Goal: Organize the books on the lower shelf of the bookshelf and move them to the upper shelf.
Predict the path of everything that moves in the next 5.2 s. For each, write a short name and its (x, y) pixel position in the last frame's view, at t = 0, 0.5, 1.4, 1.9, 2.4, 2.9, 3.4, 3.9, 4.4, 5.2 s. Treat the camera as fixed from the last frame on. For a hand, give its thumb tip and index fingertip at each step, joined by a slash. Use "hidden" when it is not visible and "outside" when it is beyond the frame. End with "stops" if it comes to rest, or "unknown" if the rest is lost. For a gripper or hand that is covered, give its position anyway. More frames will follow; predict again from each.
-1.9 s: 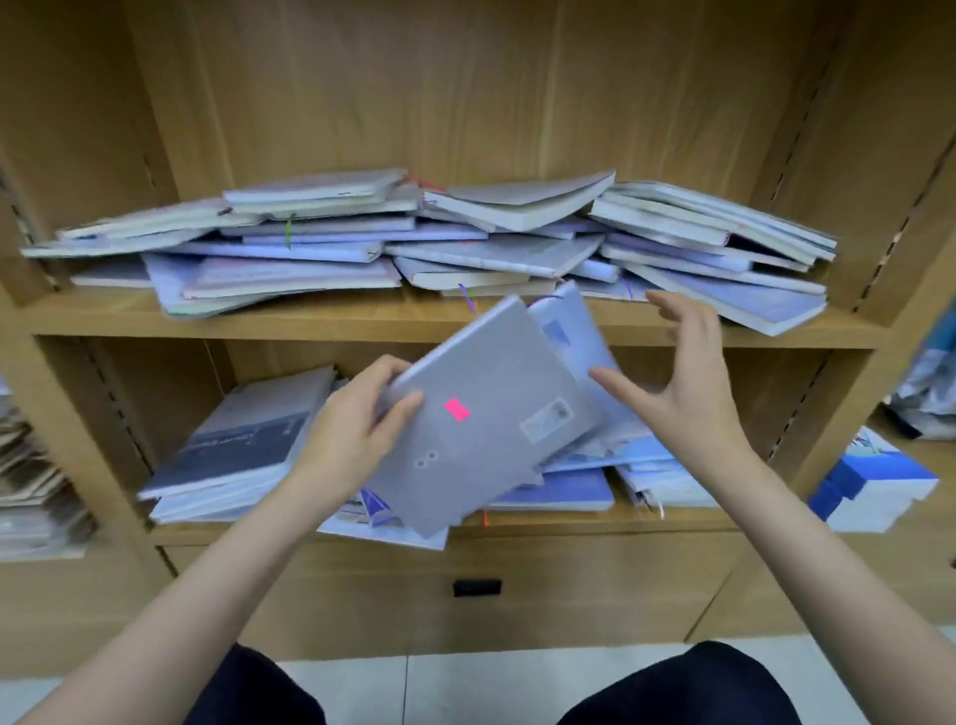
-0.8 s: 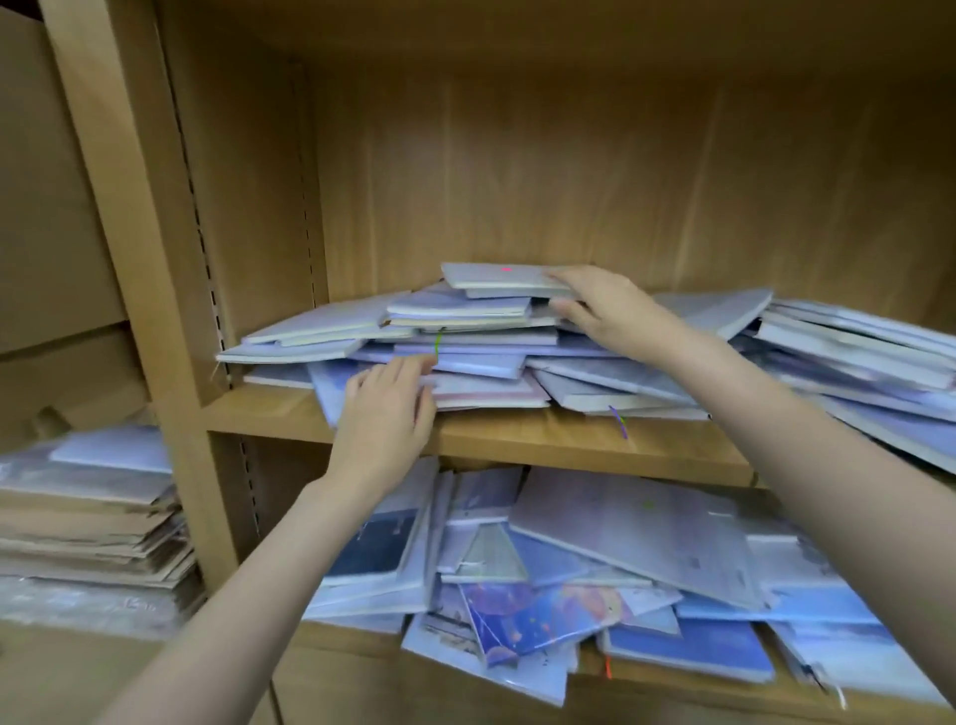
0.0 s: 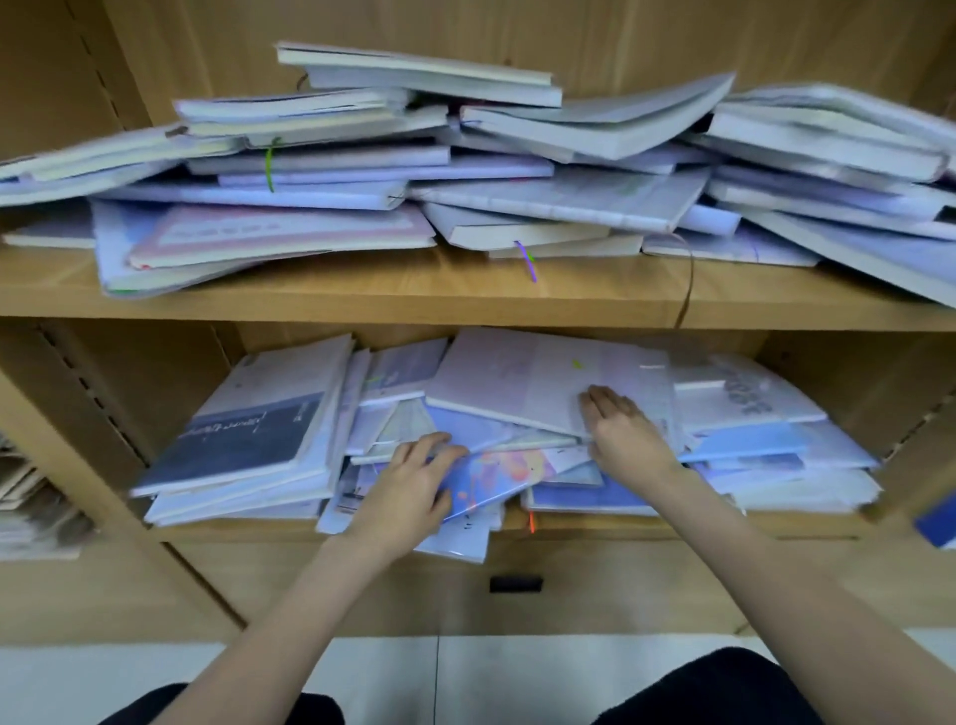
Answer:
lavender notebook bundle with green sticker: (550, 383) (602, 406) (655, 426) (678, 461) (629, 432) (570, 426) (671, 393) (751, 396) (759, 395) (759, 395)
left hand: (444, 482)/(464, 440) (475, 478)/(477, 415) (504, 475)/(507, 441) (455, 470)/(461, 429) (511, 499)/(510, 457) (505, 497)/(496, 439) (605, 462)/(608, 415) (582, 452)/(593, 413) (533, 489)/(535, 456) (350, 544)/(335, 465)
right hand: (623, 479)/(602, 427) (729, 479)/(667, 428) (729, 444)/(738, 433) (741, 480)/(738, 439) (697, 420)/(707, 415) (637, 461)/(672, 453) (757, 433)/(757, 413) (767, 445)/(812, 395) (719, 446)/(696, 429) (413, 408)/(414, 373)

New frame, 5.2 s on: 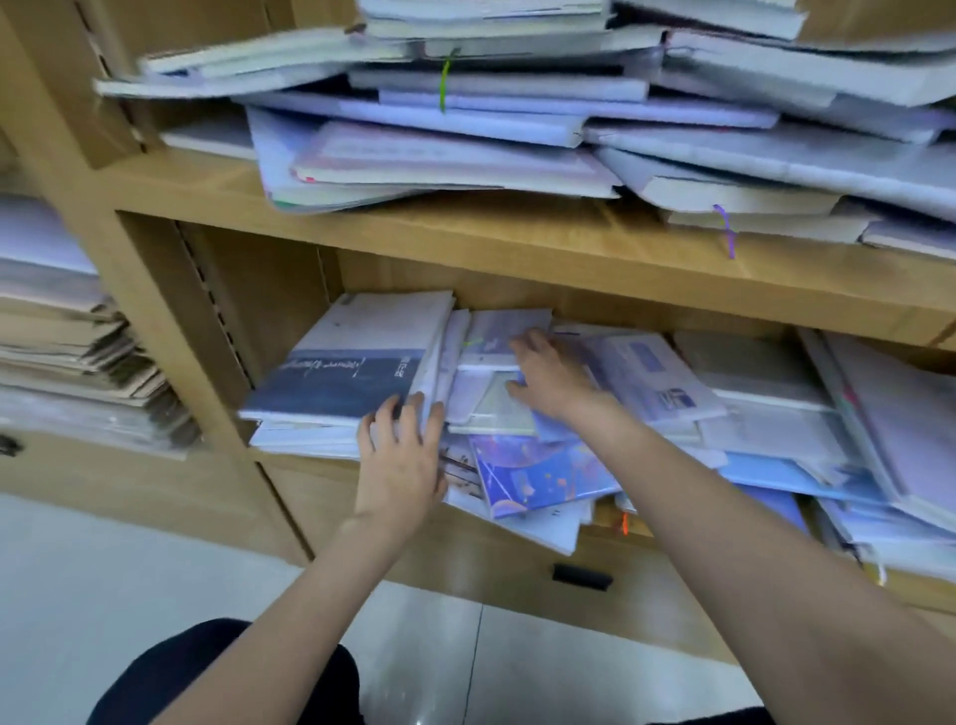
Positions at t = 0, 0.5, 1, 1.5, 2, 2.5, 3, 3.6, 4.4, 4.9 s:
blue seascape notebook with ribbon: (500, 338) (496, 327) (527, 381) (651, 394) (665, 425) (775, 414) (630, 483) outside outside outside
plain pale gray notebook: (500, 407) (500, 407) (502, 404) (504, 401) (505, 399) (574, 454) (414, 605) outside outside outside
plaid notebook with pink sticker: hidden hidden hidden hidden hidden hidden hidden (611, 401) (611, 401) (582, 379)
left hand: (431, 503)/(428, 422) (436, 466)/(430, 402) (432, 459)/(436, 397) (552, 445)/(552, 383) (572, 422)/(567, 389) (486, 394)/(483, 418) (332, 443)/(363, 486) outside (434, 366)/(462, 327) (539, 504)/(516, 424)
right hand: (511, 378)/(516, 341) (550, 394)/(543, 381) (592, 468)/(575, 427) (680, 464)/(681, 432) (732, 459)/(734, 460) (836, 490)/(872, 493) (807, 525)/(802, 531) outside (729, 270)/(765, 204) (671, 431)/(652, 425)

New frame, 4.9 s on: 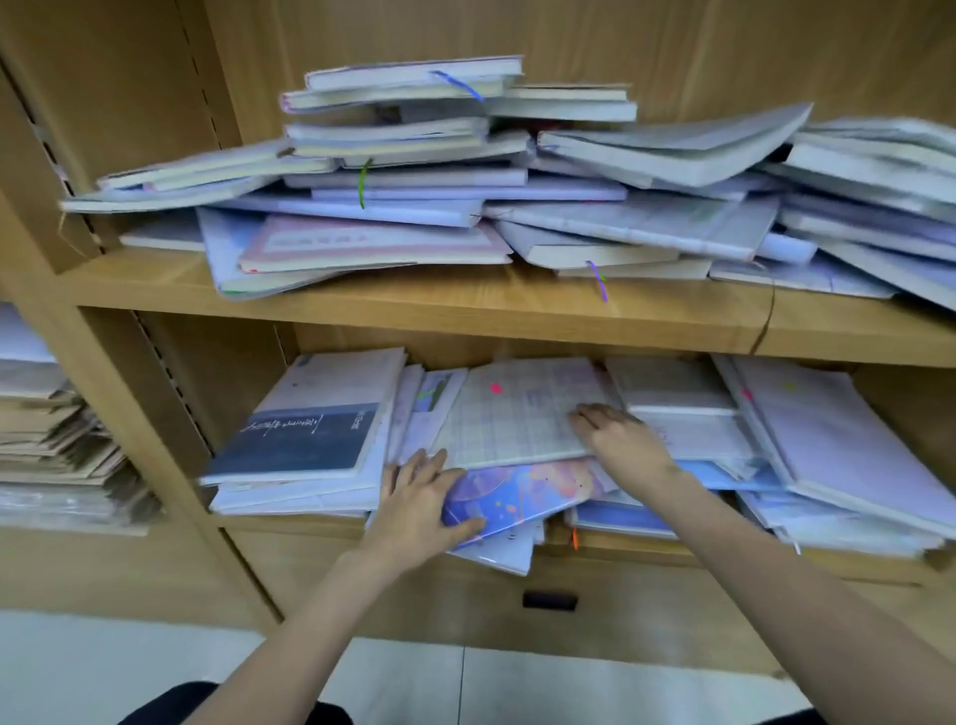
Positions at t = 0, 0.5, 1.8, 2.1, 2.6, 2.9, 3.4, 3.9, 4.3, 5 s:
plaid notebook with pink sticker: (520, 410) (556, 424) (448, 556) (479, 516) (437, 473) (348, 440) (320, 457) stops
hot-air balloon diary: (526, 493) (526, 493) (526, 493) (526, 493) (526, 493) (526, 493) (531, 447) (532, 456) (535, 492) (486, 601)
left hand: (487, 527)/(467, 457) (470, 528)/(463, 497) (289, 463)/(306, 423) (388, 543)/(373, 486) (369, 521)/(366, 453) (280, 491)/(282, 446) (395, 488)/(403, 442) (343, 485)/(347, 439) (444, 540)/(440, 489) (407, 606)/(369, 550)
right hand: (603, 447)/(590, 444) (640, 471)/(614, 463) (536, 517)/(514, 470) (529, 466)/(534, 412) (532, 496)/(530, 431) (443, 454)/(441, 422) (549, 554)/(536, 494) (561, 501)/(541, 486) (688, 573)/(644, 517) (526, 589)/(534, 487)

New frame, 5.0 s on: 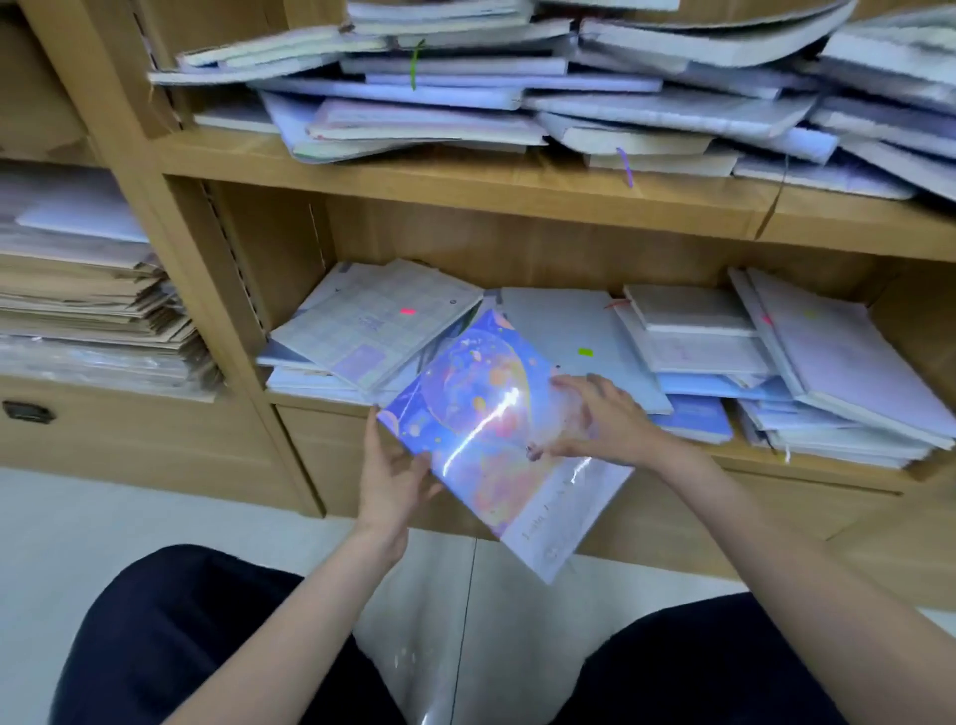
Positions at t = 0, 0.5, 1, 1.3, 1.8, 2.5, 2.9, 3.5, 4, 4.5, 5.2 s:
hot-air balloon diary: (505, 441) (524, 491) (493, 313) (424, 323) (453, 287) stops
pale blue Poet notebook: (575, 341) (575, 341) (569, 337) (566, 334) (575, 297) (582, 369) (410, 295) (366, 300) stops
white notebook with photo collage cover: hidden hidden hidden (543, 342) (543, 342) (543, 342) (543, 342) (566, 346) (474, 354) (431, 355) (458, 306)
blue notebook with snowy picture: hidden hidden hidden hidden (513, 309) (513, 309) (513, 309) (513, 309) (513, 309) (526, 303) (510, 397)
left hand: (437, 455)/(405, 408) (414, 398)/(404, 359) (418, 350)/(390, 289) (347, 380)/(348, 353) (428, 391)/(445, 361) (520, 402)/(498, 356) (344, 324)/(340, 280) (448, 398)/(466, 366) (441, 364)/(445, 346) (389, 371)/(386, 335) (440, 420)/(435, 359)
right hand: (538, 451)/(550, 377) (579, 433)/(588, 401) (557, 278)/(565, 262) (517, 342)/(530, 320) (592, 306)/(596, 340) (661, 408)/(668, 367) (467, 371)/(472, 334) (591, 401)/(569, 364) (523, 414)/(516, 360) (569, 310)/(574, 313) (531, 437)/(530, 412)

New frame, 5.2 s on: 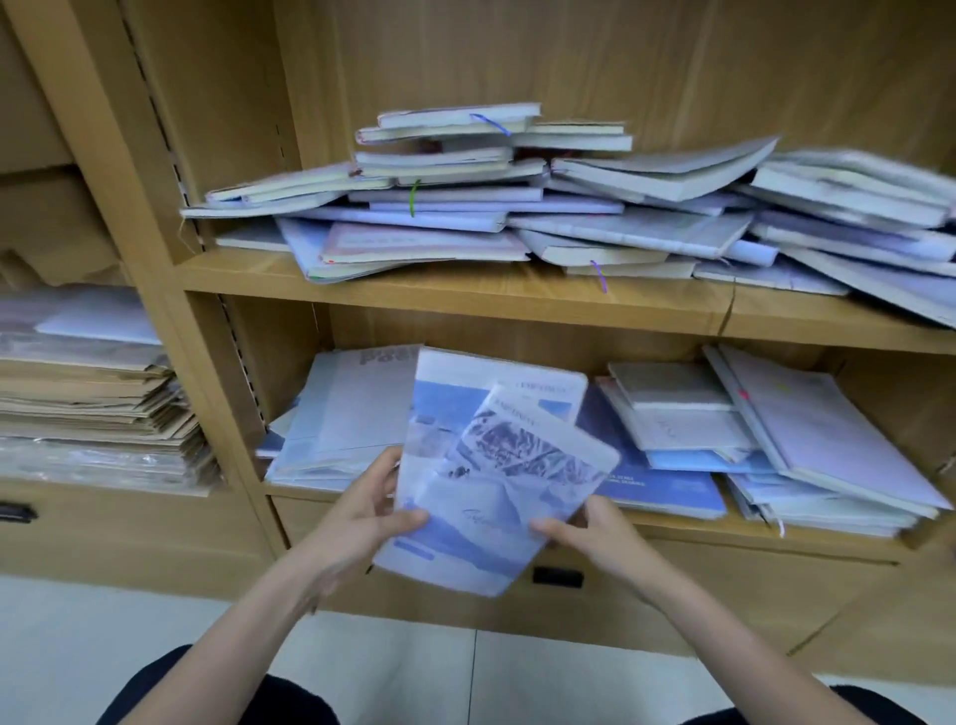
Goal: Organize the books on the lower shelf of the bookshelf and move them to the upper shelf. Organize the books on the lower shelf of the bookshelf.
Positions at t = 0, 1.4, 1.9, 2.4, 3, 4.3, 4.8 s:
pale blue Poet notebook: (351, 411) (351, 411) (351, 411) (351, 411) (351, 411) (351, 411) (363, 382)
white notebook with photo collage cover: (456, 404) (239, 182) stops
blue notebook with snowy picture: (508, 486) (421, 122) stops
left hand: (442, 516)/(435, 453) (471, 244)/(502, 151) (477, 201)/(496, 134) (390, 276)/(400, 219) (342, 265)/(312, 207) (404, 470)/(433, 418) (400, 446)/(425, 407)
right hand: (531, 525)/(528, 498) (629, 197)/(644, 188) (648, 214)/(648, 169) (498, 257)/(500, 214) (502, 268)/(498, 248) (524, 445)/(535, 428) (568, 439)/(556, 422)

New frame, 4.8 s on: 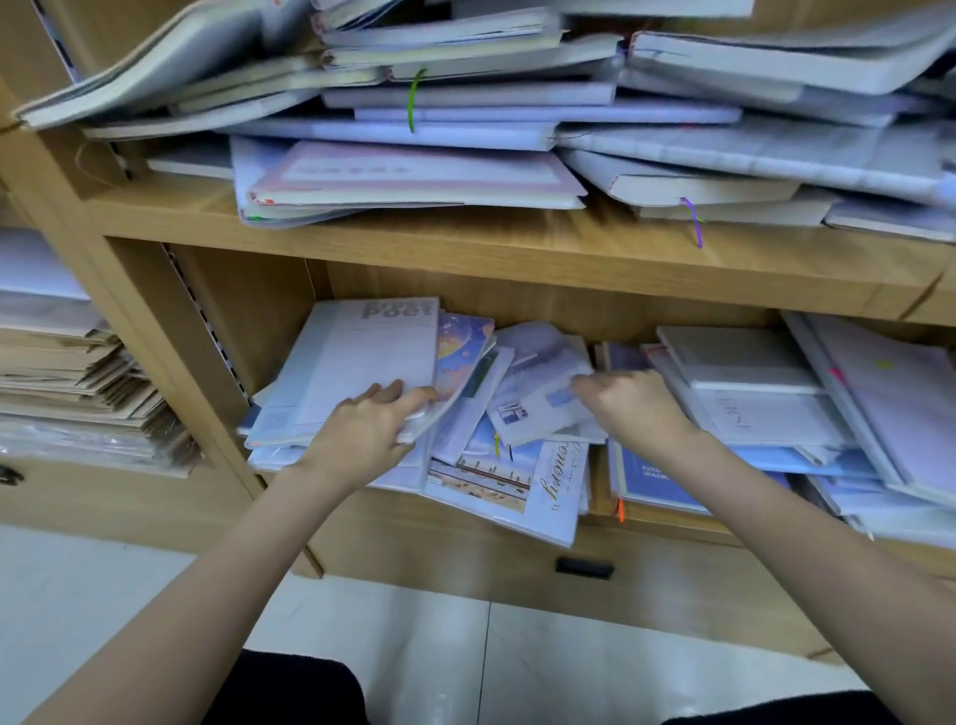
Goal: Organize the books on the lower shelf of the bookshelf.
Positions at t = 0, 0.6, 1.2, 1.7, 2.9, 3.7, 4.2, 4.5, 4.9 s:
hot-air balloon diary: (460, 351) (460, 351) (460, 351) (460, 351) (460, 351) (460, 351) (460, 351) (432, 336) (447, 366)
pale blue Poet notebook: (351, 366) (353, 394) (353, 394) (353, 394) (353, 394) (353, 394) (323, 377) (303, 361) (326, 391)
small bundle of blue illustrated notebooks: (538, 381) (536, 387) (545, 391) (568, 474) outside (785, 7) stops
notebook with green landscape cover: (475, 401) (475, 401) (475, 401) (475, 401) (475, 401) (475, 401) (476, 398) (474, 376) (519, 428)
left hand: (405, 433)/(436, 385) (518, 446)/(508, 427) (524, 488)/(524, 449) (525, 538)/(514, 482) (471, 146)/(489, 53) (362, 558)/(361, 447) (367, 498)/(369, 433) (355, 393)/(345, 356) (399, 454)/(386, 398)
right hand: (610, 427)/(597, 407) (529, 419)/(585, 382) (565, 395)/(580, 334) (599, 495)/(627, 438) outside (489, 443)/(511, 413) (452, 424)/(473, 420) (466, 391)/(479, 391) (528, 443)/(544, 430)

